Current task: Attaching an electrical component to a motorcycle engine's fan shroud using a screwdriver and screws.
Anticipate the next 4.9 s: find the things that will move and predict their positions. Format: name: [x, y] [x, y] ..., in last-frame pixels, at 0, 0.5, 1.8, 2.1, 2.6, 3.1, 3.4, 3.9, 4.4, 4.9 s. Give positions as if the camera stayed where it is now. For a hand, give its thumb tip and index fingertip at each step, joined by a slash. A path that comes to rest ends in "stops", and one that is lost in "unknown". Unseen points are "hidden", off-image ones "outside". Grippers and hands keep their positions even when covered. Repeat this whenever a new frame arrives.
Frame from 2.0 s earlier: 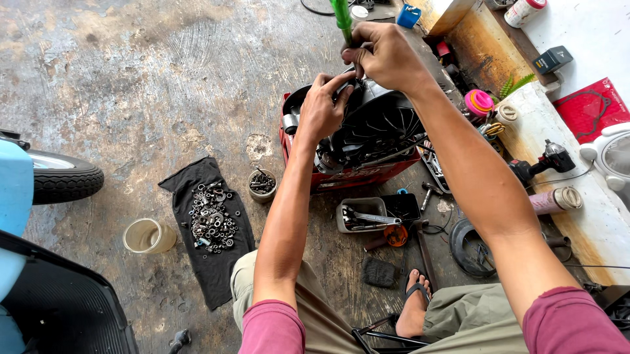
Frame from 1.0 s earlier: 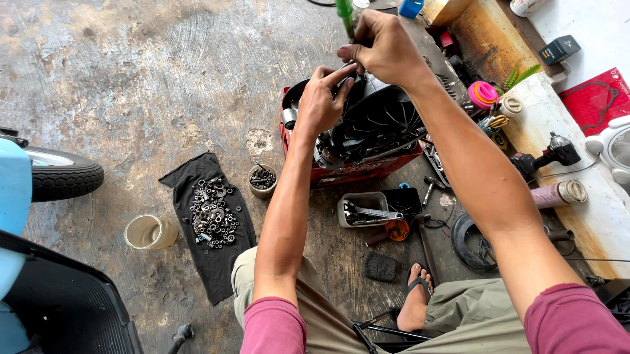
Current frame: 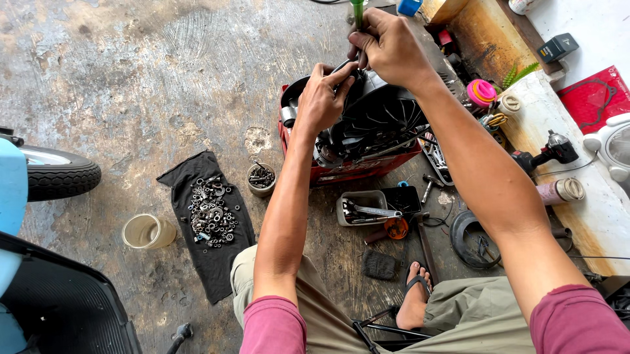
right hand: [351, 38]/[353, 42] [349, 38]/[352, 36] [340, 42]/[357, 34] [341, 39]/[352, 38] [344, 44]/[350, 41] [350, 36]/[350, 37] [344, 41]/[350, 41] [340, 43]/[347, 37] [338, 46]/[345, 40] [349, 42]/[351, 44]

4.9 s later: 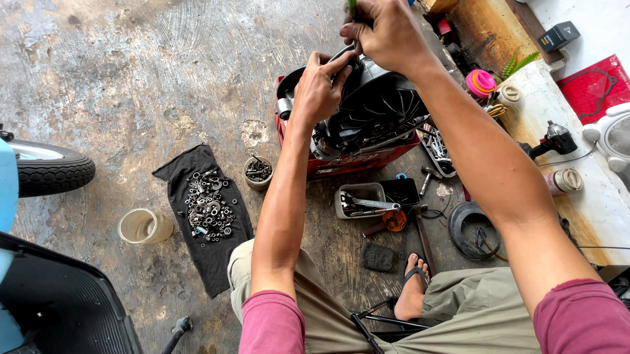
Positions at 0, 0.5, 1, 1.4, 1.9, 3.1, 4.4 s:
green-handled screwdriver: [353, 15] [347, 15] [354, 15] [356, 15] [354, 17] [357, 23] [355, 33]

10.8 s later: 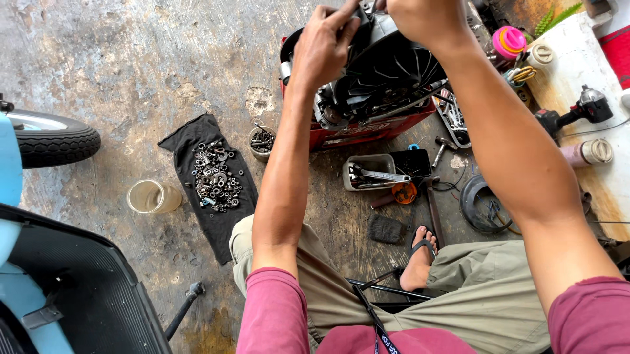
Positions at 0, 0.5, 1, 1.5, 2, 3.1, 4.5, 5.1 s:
green-handled screwdriver: hidden [433, 46] [329, 126] [308, 176] [306, 188] [298, 169] stops
plastic jar of bolts: [263, 144] [263, 144] [263, 144] [263, 144] [264, 143] [265, 154] [418, 181] [410, 177]
left hand: [357, 24]/outside [304, 22]/[308, 3] [271, 122]/[259, 128] [249, 152]/[248, 144] [276, 159]/[250, 121] [280, 166]/[253, 141] [390, 152]/[416, 155] [382, 155]/[410, 158]

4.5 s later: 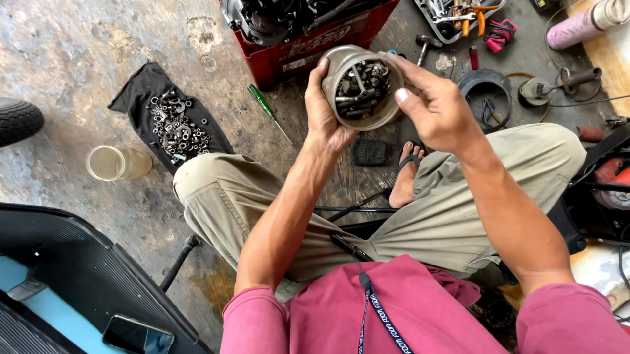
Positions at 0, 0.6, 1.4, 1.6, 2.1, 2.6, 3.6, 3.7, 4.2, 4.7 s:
plastic jar of bolts: [360, 88] [356, 86] [351, 81] [347, 75] [350, 77] [348, 76] [346, 76] [346, 76] [346, 80] [307, 114]
long metal screw: hidden hidden hidden [379, 78] [373, 65] [377, 67] [373, 79] [372, 79] [386, 65] [386, 46]
left hand: [326, 60]/[361, 58] [316, 66]/[352, 62] [307, 67]/[338, 62] [302, 66]/[331, 63] [305, 66]/[337, 63] [304, 65]/[334, 56] [304, 64]/[340, 52] [304, 65]/[342, 53] [305, 65]/[339, 54] [284, 101]/[300, 99]
right hand: [398, 93]/[385, 57] [388, 96]/[376, 90] [384, 79]/[391, 64] [403, 60]/[392, 59] [385, 60]/[382, 54] [383, 78]/[367, 40] [374, 88]/[371, 62] [374, 91]/[374, 62] [382, 73]/[391, 45] [384, 52]/[382, 51]

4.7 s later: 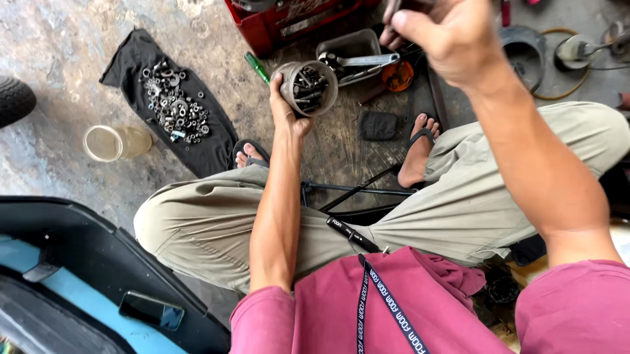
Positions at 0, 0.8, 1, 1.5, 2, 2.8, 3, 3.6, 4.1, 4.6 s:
green-handled screwdriver: [262, 74] [262, 74] [262, 74] [262, 74] [262, 74] [262, 74] [262, 74] [264, 68] [266, 62] [435, 13]
plastic jar of bolts: [306, 88] [308, 86] [303, 90] [293, 74] stops
long metal screw: [393, 12] [345, 39] [337, 43] [321, 52] outside [290, 31] hidden hidden hidden hidden
left hand: [280, 73]/[298, 71] [287, 77]/[307, 79] [283, 81]/[305, 85] [234, 56]/[236, 67] outside [285, 28]/[283, 23] [246, 34]/[246, 29] [207, 59]/[209, 54] [170, 2]/outside [296, 9]/[297, 4]
right hand: [391, 19]/[389, 19] [316, 90]/[318, 82] [311, 95]/[313, 88] [318, 55]/[315, 43] [292, 7]/outside [294, 36]/[297, 28] [263, 62]/[263, 64] [255, 69]/[270, 65] [269, 74]/[267, 39] [426, 19]/outside

